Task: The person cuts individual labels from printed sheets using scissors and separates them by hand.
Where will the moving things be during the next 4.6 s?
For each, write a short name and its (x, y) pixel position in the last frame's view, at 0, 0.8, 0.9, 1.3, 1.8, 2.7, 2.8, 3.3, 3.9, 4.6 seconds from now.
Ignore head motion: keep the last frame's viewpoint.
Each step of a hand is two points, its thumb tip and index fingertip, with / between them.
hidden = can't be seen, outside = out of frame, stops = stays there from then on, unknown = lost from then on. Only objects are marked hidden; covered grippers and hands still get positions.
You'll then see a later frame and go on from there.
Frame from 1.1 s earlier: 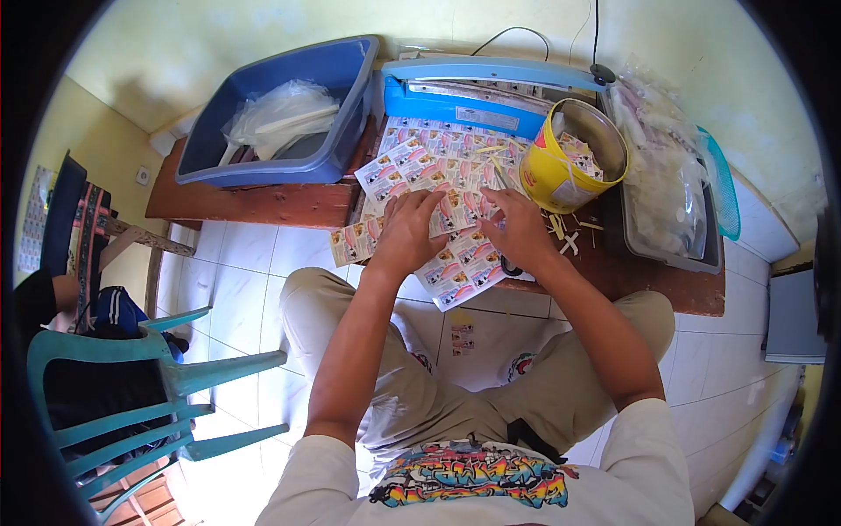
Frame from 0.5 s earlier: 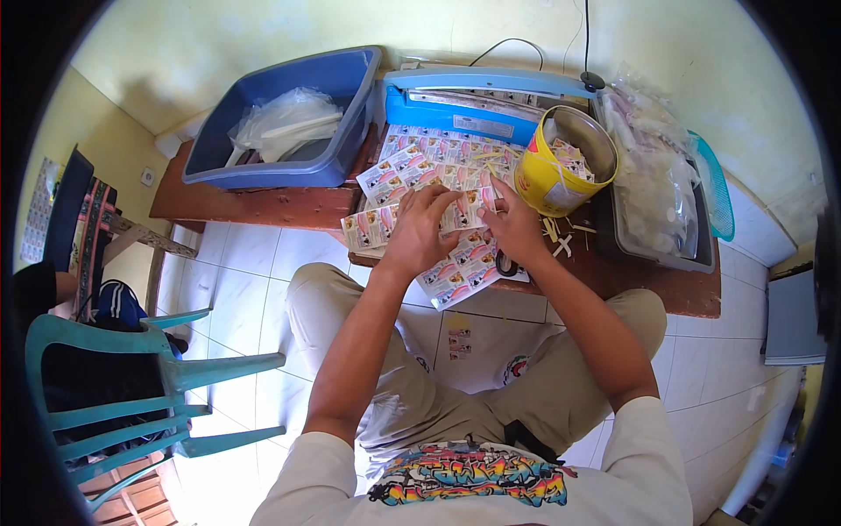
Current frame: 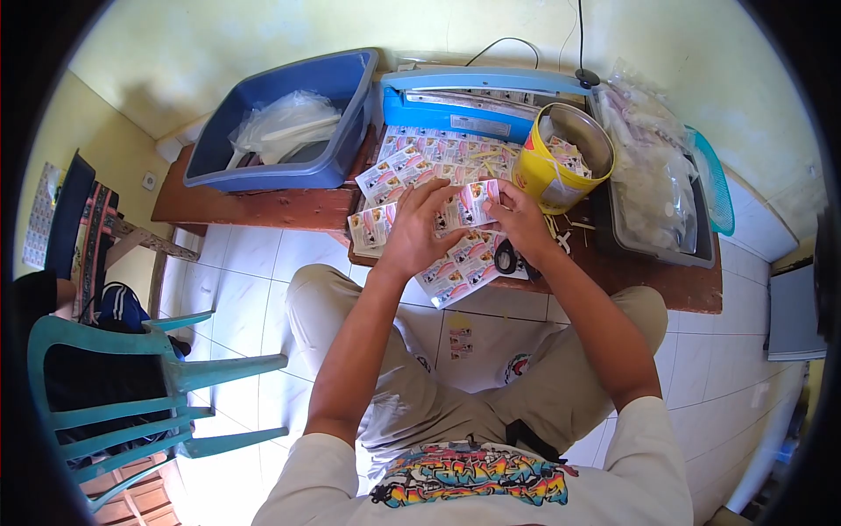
strip of printed labels: (427, 214) (439, 221) (439, 219) (437, 213) (444, 204) (424, 189) (427, 189) (434, 192) stops
black-handled scissors: (509, 255) (509, 255) (509, 255) (505, 249) (508, 245) (503, 222) stops
left hand: (459, 229)/(458, 189) (433, 206)/(441, 202) (430, 206)/(439, 201) (429, 202)/(438, 195) (438, 193)/(446, 189) (437, 173)/(437, 168) (442, 174)/(441, 168) (462, 183)/(453, 172) (466, 186)/(455, 174) (455, 178)/(455, 172)
right hand: (484, 202)/(479, 184) (484, 210)/(487, 187) (487, 218)/(497, 189) (507, 246)/(516, 211) (513, 255)/(517, 214) (500, 264)/(506, 214) (498, 261)/(501, 210) (494, 255)/(494, 203) stops

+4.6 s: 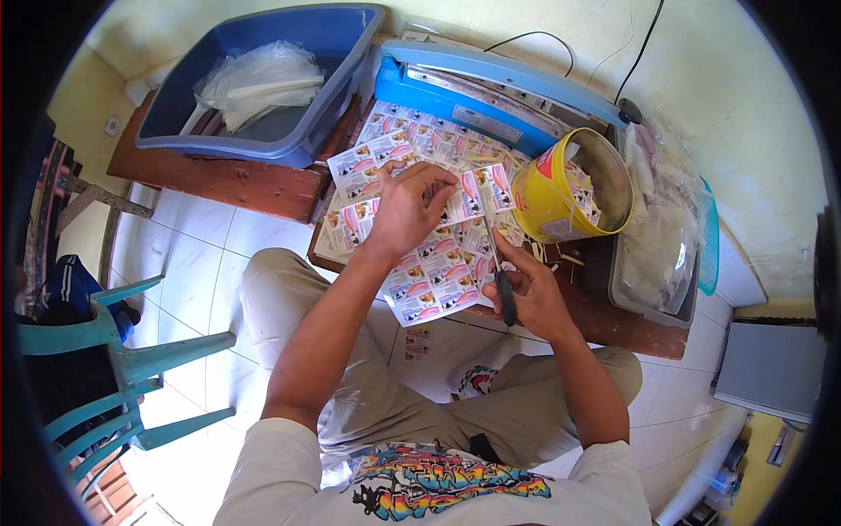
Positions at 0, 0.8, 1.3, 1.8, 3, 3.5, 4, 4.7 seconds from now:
strip of printed labels: (423, 205) (425, 207) (432, 209) (430, 211) (402, 210) (406, 214) stops
right hand: (482, 292)/(491, 234) (483, 290)/(493, 231) (486, 283)/(494, 227) (484, 284)/(493, 229) (479, 281)/(489, 228) (487, 273)/(493, 224) stops

